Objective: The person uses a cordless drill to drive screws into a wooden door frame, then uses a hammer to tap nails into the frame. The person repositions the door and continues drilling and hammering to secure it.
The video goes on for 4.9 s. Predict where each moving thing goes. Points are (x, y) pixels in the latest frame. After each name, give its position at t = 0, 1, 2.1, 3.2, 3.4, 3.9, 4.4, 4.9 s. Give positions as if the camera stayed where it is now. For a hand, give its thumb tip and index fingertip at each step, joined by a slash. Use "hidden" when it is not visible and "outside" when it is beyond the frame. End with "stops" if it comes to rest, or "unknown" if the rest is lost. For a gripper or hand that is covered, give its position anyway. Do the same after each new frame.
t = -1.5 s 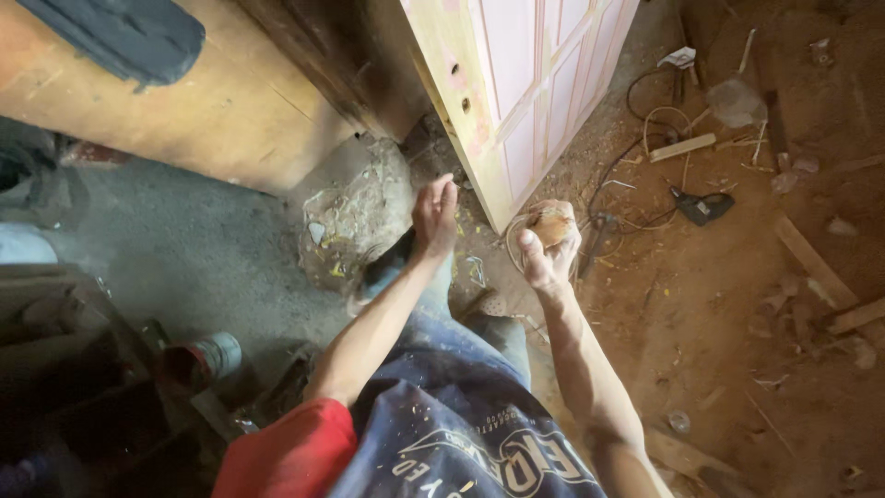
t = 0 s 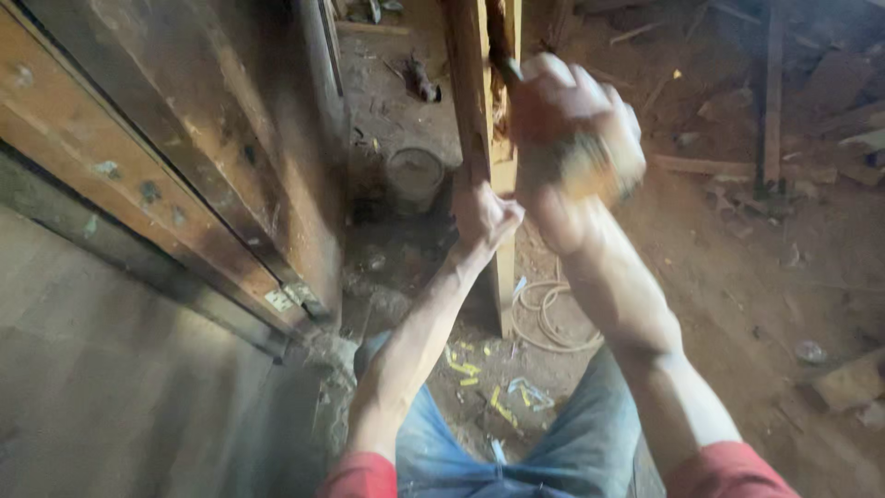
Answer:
wooden-handled chisel: (550, 122) (584, 130) (541, 94) (398, 361) (383, 390) stops
left hand: (514, 181)/(489, 144) (519, 171)/(491, 130) (516, 165)/(500, 135) (569, 445)/(552, 446) (557, 481)/(545, 477) outside/(551, 496) outside outside
right hand: (560, 215)/(538, 140) (572, 113)/(572, 121) (513, 71)/(534, 55) (540, 384)/(564, 371) (570, 396)/(566, 387) outside outside outside

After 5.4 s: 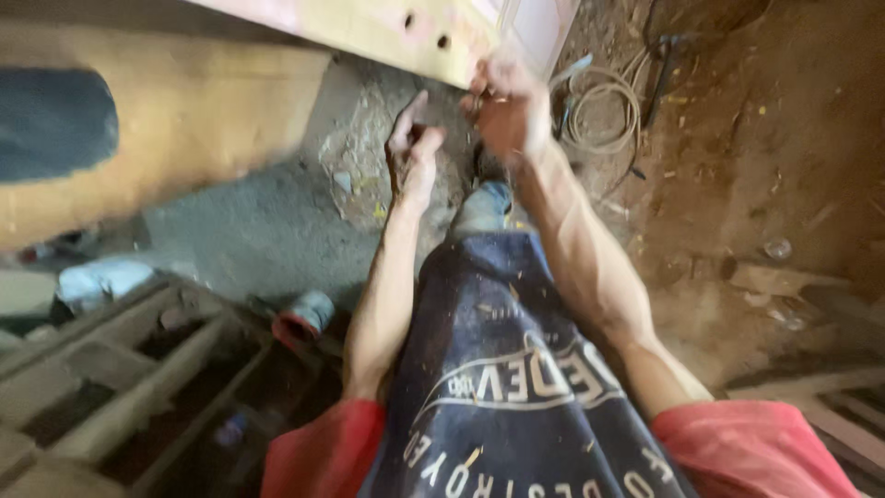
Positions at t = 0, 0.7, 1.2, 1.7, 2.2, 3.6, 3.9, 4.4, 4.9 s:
red mortise lock: hidden hidden outside outside (544, 139) (402, 104) (405, 136) (426, 185) (363, 176)
left hand: (439, 125)/(425, 86) (700, 98)/(700, 106) (844, 68)/(822, 62) outside (546, 123)/(532, 112) (468, 79)/(437, 67) (443, 112)/(418, 101) (472, 149)/(480, 142) (480, 103)/(452, 98)
right hand: (492, 67)/(492, 55) (748, 63)/(745, 64) outside outside (610, 136)/(611, 99) (543, 172)/(551, 157) (547, 168)/(553, 154) (496, 184)/(482, 127) (427, 124)/(401, 78)

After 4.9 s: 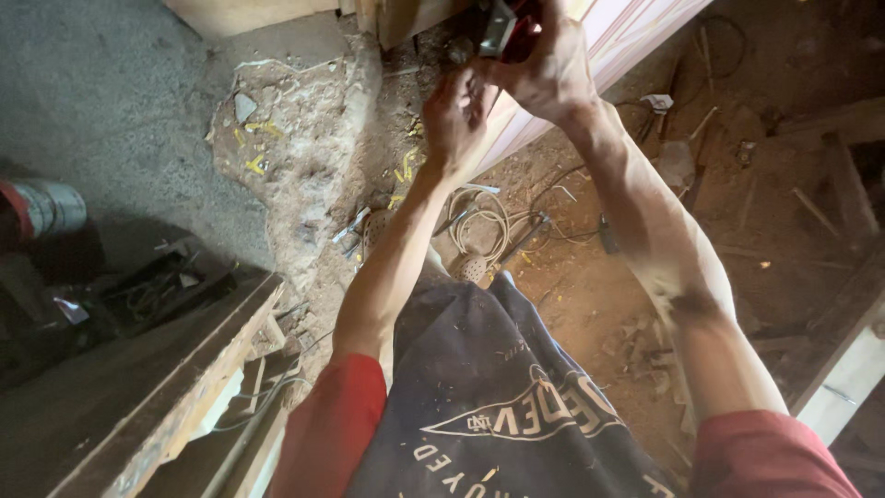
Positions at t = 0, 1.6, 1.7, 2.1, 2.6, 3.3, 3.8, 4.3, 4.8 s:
left hand: (490, 88)/(472, 61) (409, 180)/(393, 163) (408, 177)/(394, 165) (419, 181)/(406, 167) (416, 186)/(411, 180) outside outside (432, 241)/(431, 241) outside

